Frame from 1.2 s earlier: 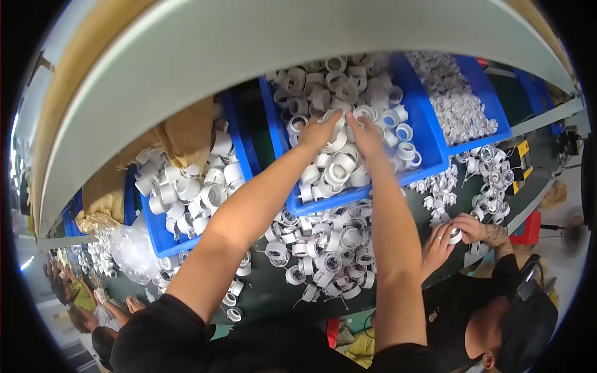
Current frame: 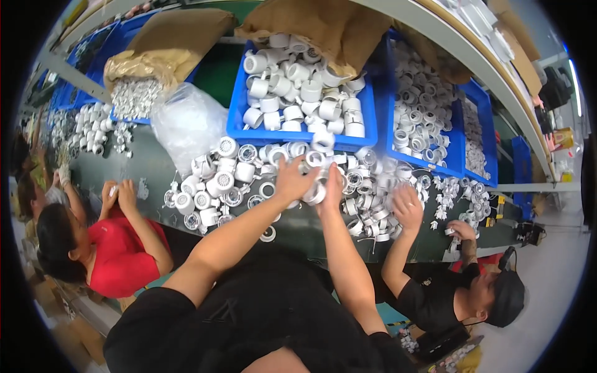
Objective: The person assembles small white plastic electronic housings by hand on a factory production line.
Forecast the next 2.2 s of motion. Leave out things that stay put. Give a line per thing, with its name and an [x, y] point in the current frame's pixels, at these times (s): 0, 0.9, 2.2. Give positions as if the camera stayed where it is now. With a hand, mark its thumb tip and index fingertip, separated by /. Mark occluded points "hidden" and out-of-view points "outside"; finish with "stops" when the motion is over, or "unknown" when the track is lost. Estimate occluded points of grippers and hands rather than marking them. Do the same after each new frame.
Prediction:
handful of white plastic rings: [314, 179] hidden [294, 221]
left hand: [320, 170]/[301, 156] [431, 95]/[417, 85] [308, 178]/[304, 164]
right hand: [331, 166]/[330, 162] [422, 99]/[423, 108] [319, 182]/[325, 169]

